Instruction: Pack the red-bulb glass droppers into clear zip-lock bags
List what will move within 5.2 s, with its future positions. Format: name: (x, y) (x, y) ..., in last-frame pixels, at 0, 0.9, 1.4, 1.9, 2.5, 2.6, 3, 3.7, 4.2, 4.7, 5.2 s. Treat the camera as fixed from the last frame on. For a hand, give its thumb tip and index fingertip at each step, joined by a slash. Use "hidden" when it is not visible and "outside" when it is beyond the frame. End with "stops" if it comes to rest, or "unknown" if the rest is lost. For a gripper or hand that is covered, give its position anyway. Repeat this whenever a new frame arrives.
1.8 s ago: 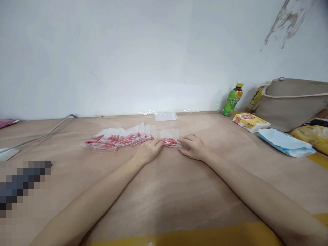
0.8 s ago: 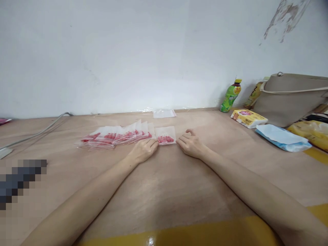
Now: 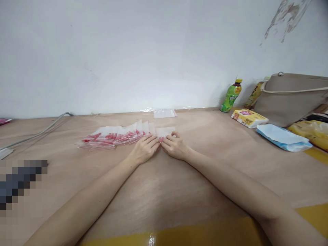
zip-lock bag of red droppers: (165, 135) (164, 138) (165, 134) (195, 131) stops
zip-lock bag of red droppers: hidden hidden hidden (150, 132) (168, 133) (169, 133) (166, 136) (165, 136) (162, 135) (166, 137) (165, 136)
left hand: (159, 144)/(161, 144) (160, 147)/(161, 147) (149, 141)/(154, 136) (150, 142)/(153, 136) (152, 143)/(154, 139) (157, 146)/(158, 141) (159, 144)/(160, 143) (159, 144)/(156, 145) (158, 144)/(156, 147) (159, 145)/(156, 147) (159, 146)/(159, 142)
right hand: (162, 143)/(163, 146) (178, 144)/(183, 145) (168, 146)/(164, 139) (174, 140)/(171, 134) (180, 136)/(181, 140) (181, 138)/(180, 140) (178, 140)/(176, 141) (177, 140)/(178, 142) (161, 143)/(163, 146) (178, 140)/(180, 144) (175, 141)/(173, 140)

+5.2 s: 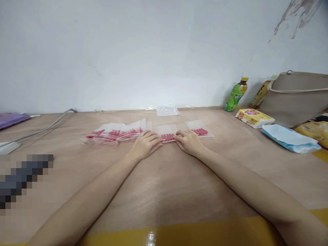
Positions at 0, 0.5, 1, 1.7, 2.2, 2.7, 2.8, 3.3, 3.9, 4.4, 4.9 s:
zip-lock bag of red droppers: (167, 134) (194, 126) (199, 128) (199, 128) (199, 128) (199, 128) (199, 128) (199, 128) hidden hidden hidden
zip-lock bag of red droppers: hidden (144, 127) (165, 131) (167, 133) (167, 134) (164, 134) (165, 134) (167, 134) (182, 124) (197, 126) (199, 126)
zip-lock bag of red droppers: hidden hidden hidden hidden hidden hidden hidden hidden hidden (145, 130) (159, 132)
left hand: (161, 143)/(161, 140) (148, 136)/(149, 137) (171, 141)/(172, 140) (159, 143)/(160, 143) (159, 143)/(158, 143) (159, 143)/(158, 144) (158, 142)/(158, 144) (158, 142)/(156, 144) (147, 137)/(148, 133) (155, 136)/(157, 139) (156, 142)/(154, 137)
right hand: (177, 139)/(175, 138) (206, 129)/(202, 129) (181, 143)/(180, 138) (177, 139)/(177, 141) (175, 139)/(176, 141) (163, 140)/(164, 143) (166, 139)/(168, 143) (179, 140)/(178, 139) (194, 128)/(187, 124) (205, 130)/(205, 127) (171, 139)/(170, 140)

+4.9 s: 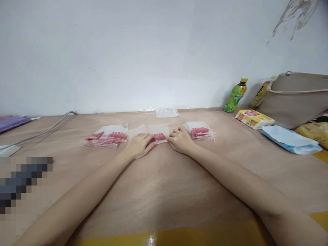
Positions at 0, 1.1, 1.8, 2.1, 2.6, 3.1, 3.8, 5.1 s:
zip-lock bag of red droppers: (199, 128) (199, 128) (199, 128) (199, 128) (199, 128) (199, 128) (215, 131) (214, 131)
zip-lock bag of red droppers: (159, 134) (166, 134) (164, 133) (164, 134) (162, 135) (164, 132) (188, 131) (191, 132)
zip-lock bag of red droppers: (136, 133) (136, 133) (136, 133) (136, 133) (136, 133) (132, 137) (156, 133) (162, 135)
left hand: (156, 143)/(154, 139) (158, 141)/(158, 143) (159, 142)/(160, 143) (159, 142)/(161, 142) (155, 141)/(155, 143) (156, 143)/(153, 134) (170, 145)/(167, 133) (155, 143)/(156, 143)
right hand: (171, 140)/(170, 141) (179, 138)/(179, 140) (162, 140)/(163, 144) (164, 140)/(164, 143) (188, 136)/(188, 139) (168, 139)/(163, 135) (189, 141)/(185, 134) (176, 138)/(177, 142)

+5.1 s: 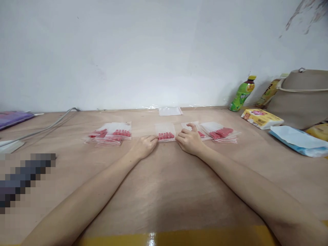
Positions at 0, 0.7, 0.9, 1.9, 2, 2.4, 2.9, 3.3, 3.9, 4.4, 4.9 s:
zip-lock bag of red droppers: (166, 133) (165, 132) (164, 133) (169, 130) (178, 125) (196, 130) stops
zip-lock bag of red droppers: (122, 130) (122, 130) (122, 130) (122, 130) (122, 130) (126, 128) (161, 133) (162, 135) (163, 133) (164, 134) (165, 134)
left hand: (158, 141)/(158, 142) (161, 142)/(163, 141) (161, 142)/(162, 142) (159, 142)/(158, 134) (147, 141)/(147, 130) (130, 136)/(133, 134) (162, 142)/(166, 138) (161, 146)/(165, 138) (170, 142)/(171, 143) (167, 142)/(166, 144) (155, 141)/(154, 143)
right hand: (179, 137)/(180, 141) (165, 139)/(166, 142) (166, 139)/(167, 143) (181, 135)/(175, 135) (189, 131)/(183, 131) (209, 136)/(209, 137) (174, 142)/(172, 140) (175, 140)/(174, 143) (174, 141)/(174, 142) (176, 140)/(176, 142) (177, 139)/(177, 142)

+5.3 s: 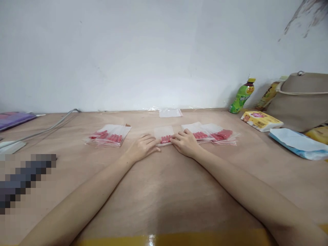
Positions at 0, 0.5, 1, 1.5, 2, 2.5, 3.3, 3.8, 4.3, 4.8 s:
zip-lock bag of red droppers: (165, 135) (194, 128) (206, 131) (206, 131) (206, 131) (206, 131) (206, 131) (206, 131) hidden hidden
zip-lock bag of red droppers: (118, 135) (119, 132) (146, 135) (163, 136) (164, 137) (163, 135) (165, 135) (167, 137) (179, 127) (207, 130)
stack of bagged droppers: (106, 137) (106, 137) (106, 137) (106, 137) (106, 137) (106, 137) (106, 137) (106, 137) (126, 138) (142, 138)
left hand: (158, 146)/(160, 140) (139, 137)/(128, 134) (162, 147)/(161, 134) (167, 152)/(165, 137) (158, 146)/(160, 144) (163, 143)/(166, 142) (165, 143)/(165, 145) (146, 142)/(148, 143) unknown
right hand: (174, 141)/(172, 141) (209, 133)/(204, 133) (191, 141)/(187, 141) (171, 147)/(167, 144) (176, 141)/(176, 144) (173, 142)/(174, 144) (174, 142)/(174, 144) (179, 141)/(179, 143) (189, 130)/(187, 130) (211, 132)/(216, 134)

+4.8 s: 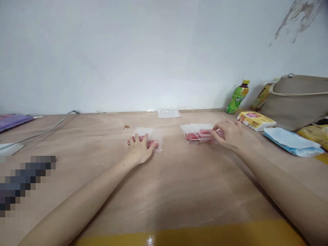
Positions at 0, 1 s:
zip-lock bag of red droppers: (152, 141) (164, 136)
stack of bagged droppers: (142, 139) (123, 136)
left hand: (154, 141)/(147, 138) (161, 144)/(163, 144)
right hand: (209, 132)/(213, 134) (177, 142)/(174, 141)

